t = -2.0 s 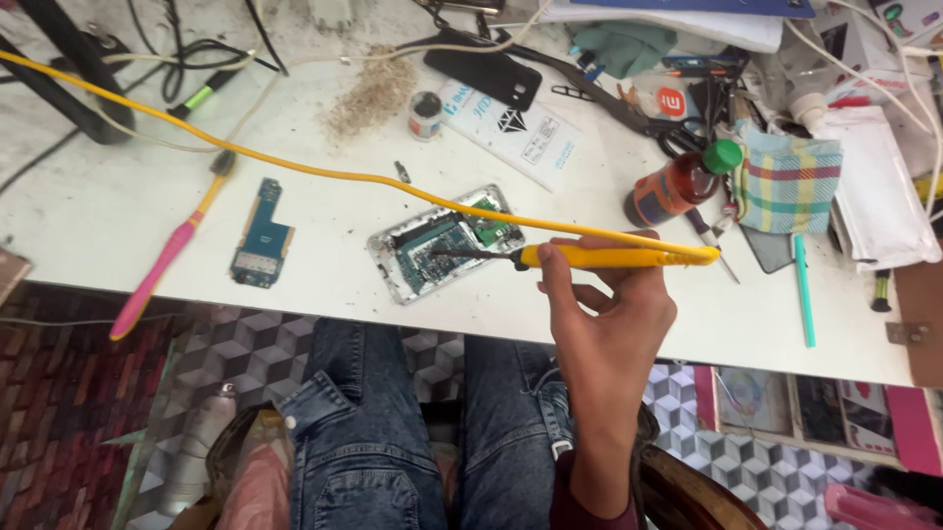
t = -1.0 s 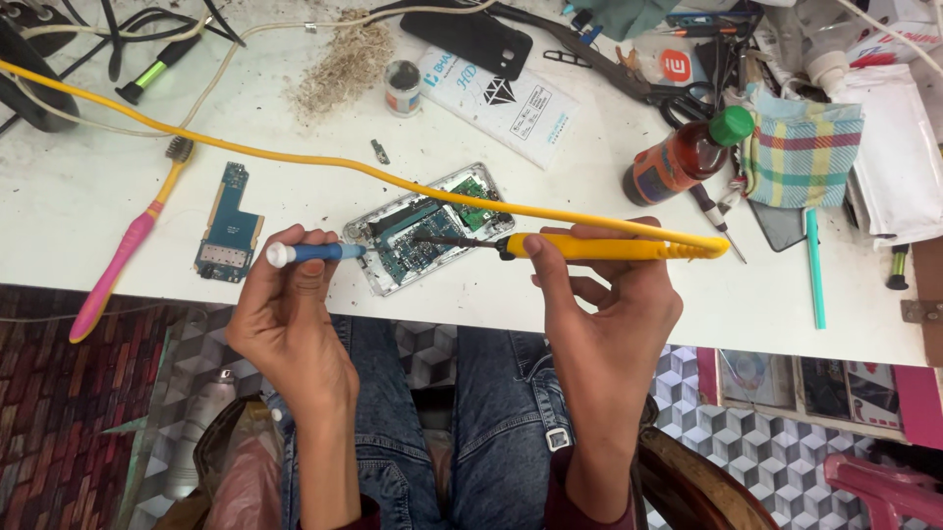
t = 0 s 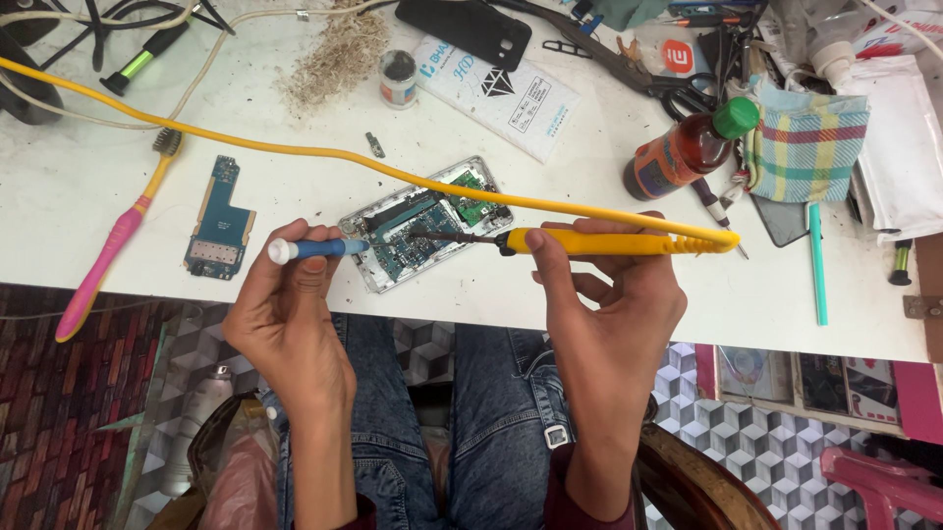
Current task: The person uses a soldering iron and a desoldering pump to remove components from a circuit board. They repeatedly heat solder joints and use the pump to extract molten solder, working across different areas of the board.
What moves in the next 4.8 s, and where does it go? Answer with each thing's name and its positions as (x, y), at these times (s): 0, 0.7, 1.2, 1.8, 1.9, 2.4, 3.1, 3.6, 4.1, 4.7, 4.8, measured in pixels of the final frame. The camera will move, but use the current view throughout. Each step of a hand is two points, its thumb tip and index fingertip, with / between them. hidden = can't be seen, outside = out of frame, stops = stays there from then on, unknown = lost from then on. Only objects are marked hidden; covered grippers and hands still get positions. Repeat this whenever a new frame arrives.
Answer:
yellow soldering iron: (584, 241) (581, 246) (597, 259) (635, 206) (591, 169) (499, 108) (554, 148) (613, 214) stops
blue screwdriver with white cap: (317, 249) (318, 254) (313, 252) (345, 254) (341, 254) (334, 255) (332, 255) (329, 253) stops
left hand: (314, 254)/(297, 228) (317, 248)/(329, 243) (318, 249)/(328, 240) (345, 253)/(357, 245) (342, 252)/(355, 244) (333, 248)/(347, 241) (336, 248)/(345, 240) (332, 248)/(343, 241) stops
right hand: (541, 233)/(575, 221) (532, 238)/(568, 231) (544, 256)/(579, 242) (606, 189)/(659, 189) (561, 157)/(602, 154) (464, 95)/(492, 85) (516, 126)/(555, 128) (571, 202)/(643, 201) stops

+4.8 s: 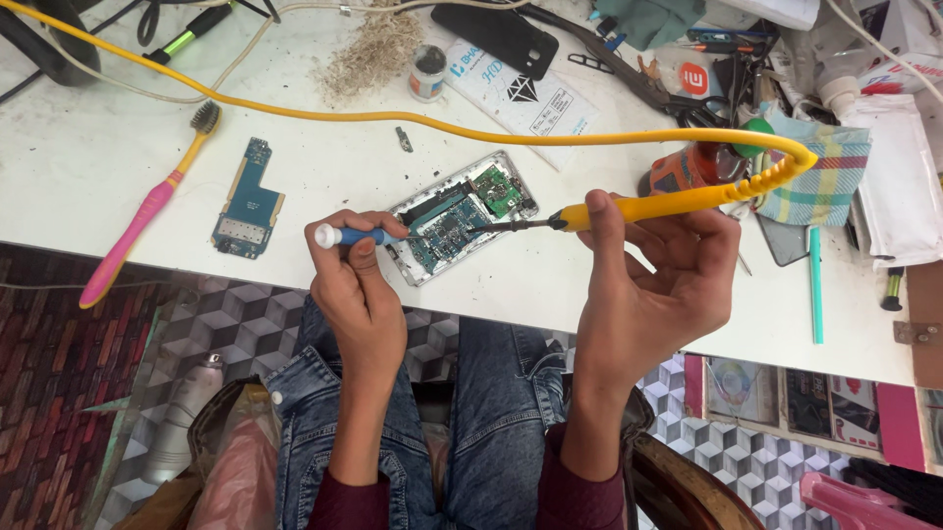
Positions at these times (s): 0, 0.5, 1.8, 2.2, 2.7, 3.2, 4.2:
yellow soldering iron: (641, 209) (632, 215) (626, 219) stops
right hand: (604, 197)/(671, 204) (606, 195)/(669, 173) (592, 206)/(668, 181) (596, 202)/(654, 188) (599, 202)/(651, 186) stops

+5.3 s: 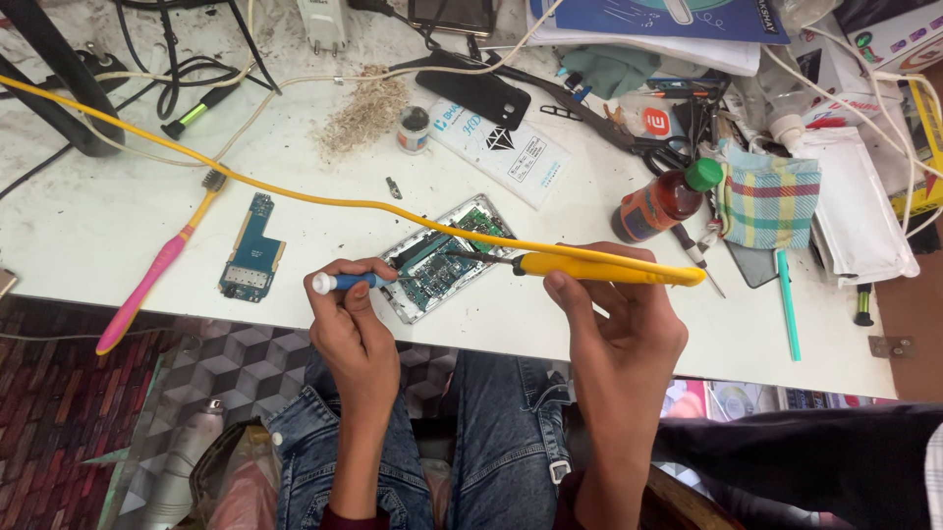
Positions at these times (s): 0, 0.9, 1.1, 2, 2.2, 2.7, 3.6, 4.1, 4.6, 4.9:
yellow soldering iron: (584, 268) (586, 276) (597, 242) (511, 155) (515, 160) (505, 153) (601, 203) (598, 244) (581, 254) (571, 257)
right hand: (554, 275)/(584, 249) (557, 277)/(583, 255) (560, 242)/(595, 225) (484, 152)/(504, 132) (490, 159)/(509, 137) (479, 149)/(498, 133) (567, 208)/(604, 187) (560, 242)/(597, 216) (548, 255)/(580, 222) (539, 261)/(571, 227)

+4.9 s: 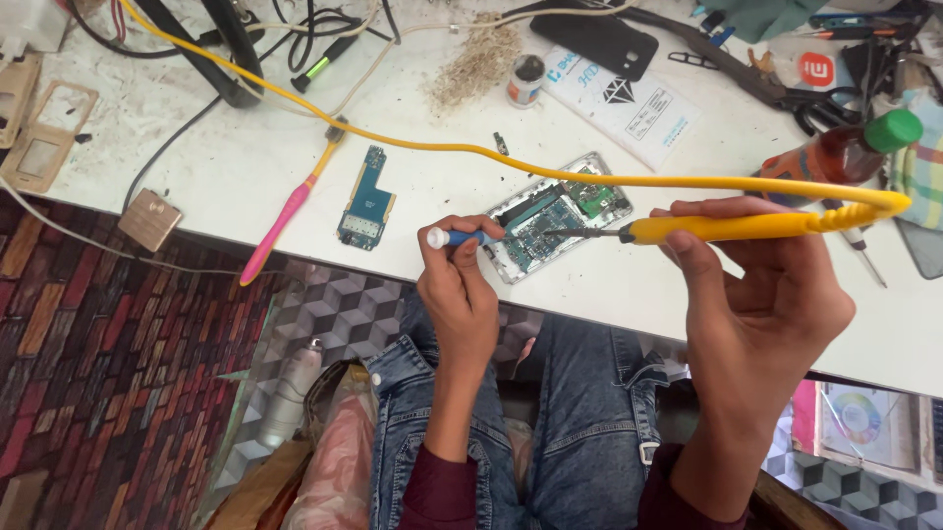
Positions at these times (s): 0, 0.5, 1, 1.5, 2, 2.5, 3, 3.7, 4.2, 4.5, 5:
yellow soldering iron: (719, 228) (724, 236) (717, 237) (702, 248) (701, 250) (702, 258) (699, 256) (705, 255) (705, 255) (700, 255) (709, 255)
right hand: (676, 231)/(723, 193) (679, 244)/(720, 210) (669, 234)/(707, 215) (655, 246)/(685, 223) (653, 249)/(683, 225) (656, 259)/(684, 239) (648, 252)/(677, 229) (651, 252)/(681, 237) (653, 252)/(685, 234) (652, 255)/(679, 234) (663, 252)/(685, 233)

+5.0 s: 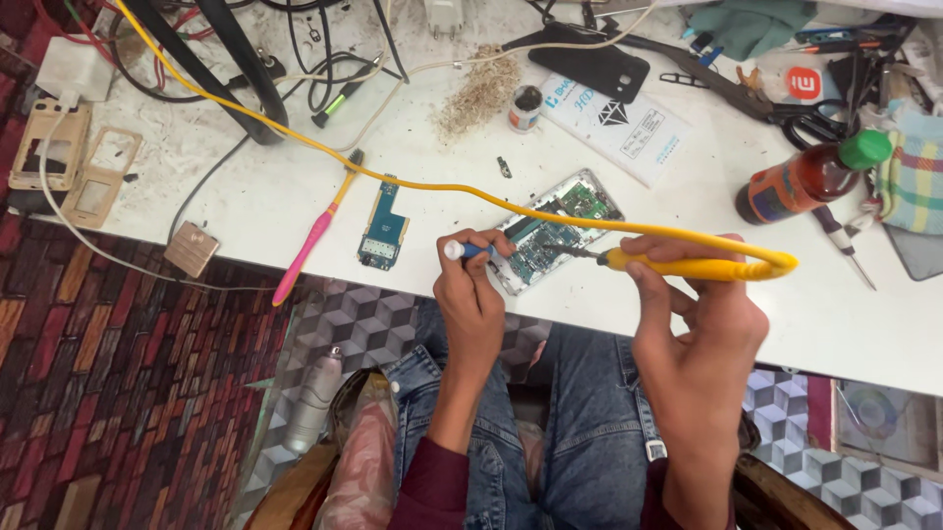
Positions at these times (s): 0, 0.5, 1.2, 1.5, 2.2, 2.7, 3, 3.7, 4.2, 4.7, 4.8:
yellow soldering iron: (678, 266) (674, 268) (674, 265) (692, 266) (694, 263) (697, 264) (690, 265) (713, 268) (648, 118) (623, 121) (633, 126)
blue screwdriver with white cap: (470, 250) (461, 256) (469, 273) (470, 275) (477, 275) (473, 274) (475, 273) (475, 278) (477, 273) stops
left hand: (477, 244)/(484, 241) (467, 251)/(475, 248) (477, 269)/(485, 264) (472, 270)/(485, 263) (481, 274)/(488, 267) (480, 271)/(488, 266) (483, 269)/(490, 264) (481, 274)/(490, 266) (483, 274)/(491, 264) stops
right hand: (638, 264)/(655, 247) (638, 265)/(655, 255) (643, 268)/(666, 251) (656, 266)/(677, 253) (659, 268)/(680, 250) (661, 265)/(681, 247) (661, 271)/(679, 257) (671, 262)/(692, 242) (618, 118)/(635, 100) (597, 120)/(607, 106) (605, 127)/(619, 108)

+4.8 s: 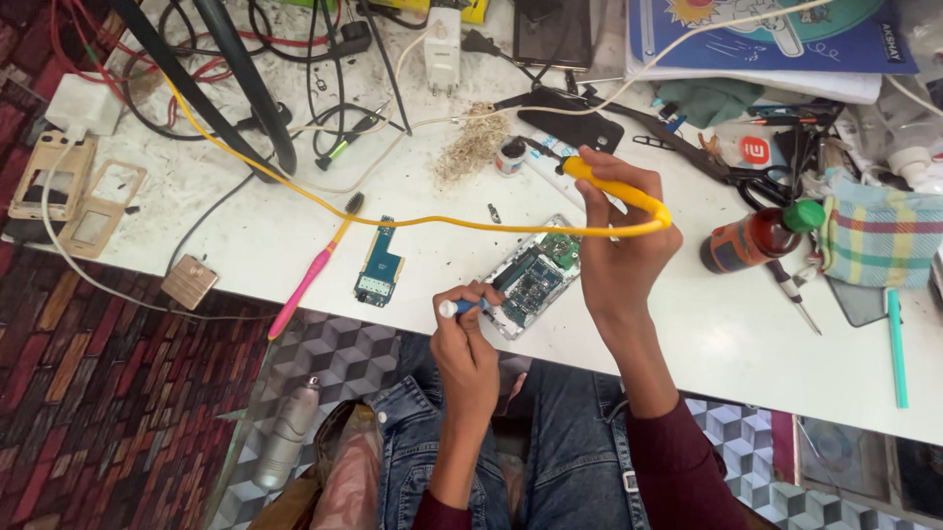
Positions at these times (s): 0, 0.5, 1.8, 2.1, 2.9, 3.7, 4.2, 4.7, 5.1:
yellow soldering iron: (607, 184) (678, 270) (664, 287) (662, 290) (672, 282) (677, 279) (672, 281) (666, 277) (658, 286)
blue screwdriver with white cap: (464, 306) (457, 309) (451, 310) (449, 313) (447, 307) (448, 300) (452, 298) (446, 301) (448, 306)
right hand: (583, 183)/(595, 168) (653, 277)/(688, 241) (645, 295)/(678, 263) (644, 297)/(675, 268) (650, 293)/(681, 274) (649, 288)/(680, 274) (649, 289)/(682, 263) (642, 289)/(674, 263) (632, 294)/(665, 271)

